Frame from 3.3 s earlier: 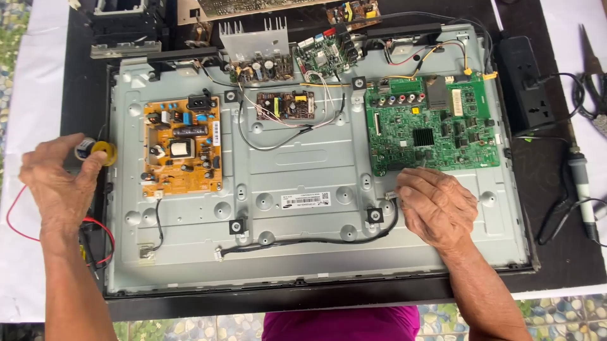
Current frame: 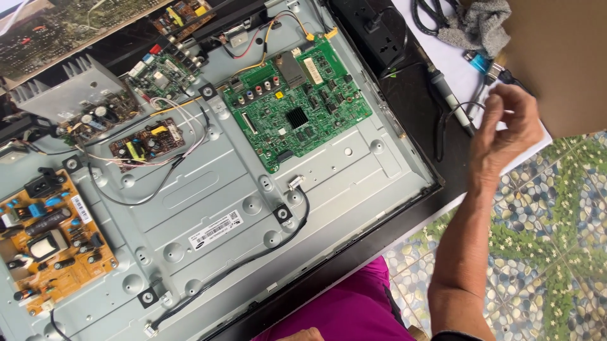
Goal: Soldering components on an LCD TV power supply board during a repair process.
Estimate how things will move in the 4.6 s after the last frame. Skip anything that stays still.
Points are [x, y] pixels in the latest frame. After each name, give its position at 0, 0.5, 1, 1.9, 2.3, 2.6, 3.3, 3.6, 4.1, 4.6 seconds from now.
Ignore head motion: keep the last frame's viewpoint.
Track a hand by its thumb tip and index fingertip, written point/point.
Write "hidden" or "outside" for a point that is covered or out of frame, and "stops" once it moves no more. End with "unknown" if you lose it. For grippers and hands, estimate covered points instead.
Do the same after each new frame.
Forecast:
grey and white soldering iron: [453, 104] [447, 88] [392, 126] [201, 256] [182, 258] [117, 323] outside outside outside outside
right hand: [499, 96]/[494, 91] [439, 87]/[449, 83] unknown

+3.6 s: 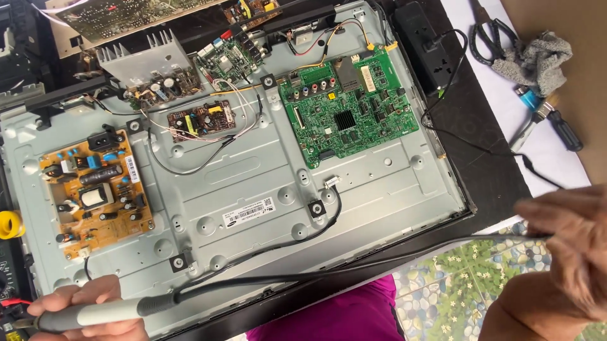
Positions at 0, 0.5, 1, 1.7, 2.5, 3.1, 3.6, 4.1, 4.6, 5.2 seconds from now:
grey and white soldering iron: [90, 314] [58, 311] [38, 316] [295, 245] [192, 28] [11, 25] outside [76, 55] [99, 79] [80, 111]
left hand: outside/[35, 307] [24, 319]/[6, 310] [21, 307]/[16, 310] [230, 254]/[228, 226] [55, 318]/[55, 303] [64, 276]/[60, 262] [117, 233]/[119, 225] [65, 201]/[48, 189] [65, 211]/[49, 198] [53, 212]/[51, 199]
right hand: [547, 227]/[521, 210] [561, 145]/[556, 142] [419, 240]/[374, 227] [268, 278]/[263, 228] [33, 35]/[79, 89] unknown

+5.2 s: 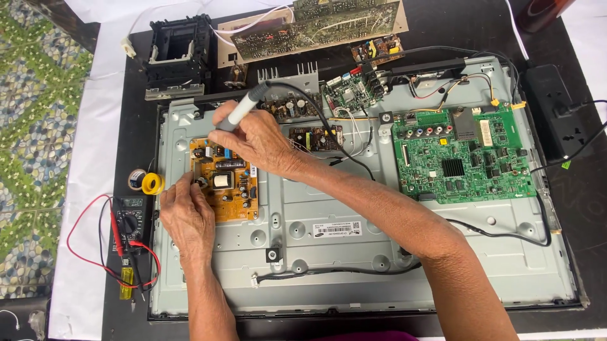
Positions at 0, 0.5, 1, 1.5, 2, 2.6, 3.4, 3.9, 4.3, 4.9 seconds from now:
grey and white soldering iron: [237, 114] [212, 138] [211, 139] [207, 143] [195, 141] [184, 170] [208, 122] [224, 124] [252, 120] [248, 132]
right hand: [212, 135]/[212, 126] [198, 156]/[200, 147] [196, 158]/[199, 146] [192, 159]/[195, 144] [185, 162]/[204, 151] [187, 174]/[197, 163] [197, 145]/[221, 139] [208, 146]/[215, 138] [225, 140]/[229, 131] [226, 146]/[230, 135]

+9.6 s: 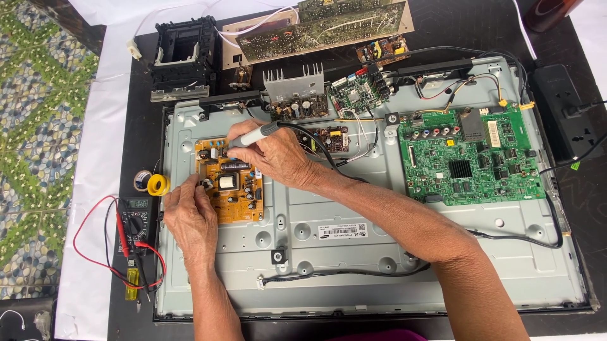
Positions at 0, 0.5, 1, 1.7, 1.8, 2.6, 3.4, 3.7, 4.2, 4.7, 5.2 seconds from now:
grey and white soldering iron: [249, 138] [249, 138] [249, 142] [250, 139] [250, 140] [249, 140] [258, 127] [255, 133] [254, 137] [258, 130] [260, 127]
left hand: [196, 186]/[197, 176] [195, 186]/[197, 176] [195, 186]/[197, 176] [195, 186]/[197, 175] [195, 186]/[197, 175] [213, 172]/[222, 150] [208, 165]/[222, 148] [209, 161]/[219, 148] stops
right hand: [231, 148]/[228, 134] [232, 149]/[230, 136] [230, 150]/[226, 136] [230, 150]/[228, 136] [231, 150]/[228, 135] [231, 150]/[230, 137] [237, 142]/[236, 130] [234, 145]/[233, 130] [233, 146]/[231, 133] [230, 142]/[241, 130] [235, 139]/[231, 128]

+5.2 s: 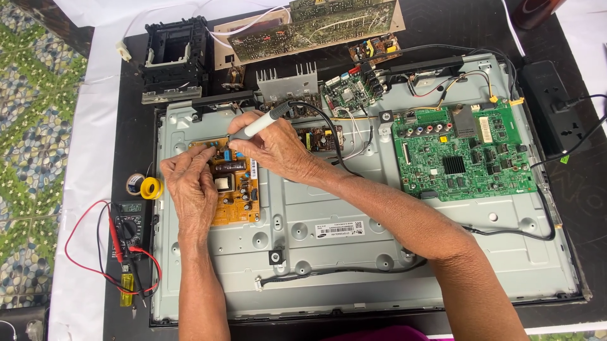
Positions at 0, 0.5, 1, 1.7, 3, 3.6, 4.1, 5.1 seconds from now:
grey and white soldering iron: [255, 127] [253, 131] [254, 137] [251, 139] [248, 138] [247, 141] [241, 150] [239, 146]
right hand: [231, 140]/[226, 128] [230, 144]/[232, 129] [231, 147]/[235, 133] [229, 151]/[228, 134] [226, 150]/[226, 135] [226, 152]/[226, 137] [224, 158]/[226, 144] [222, 155]/[224, 141]

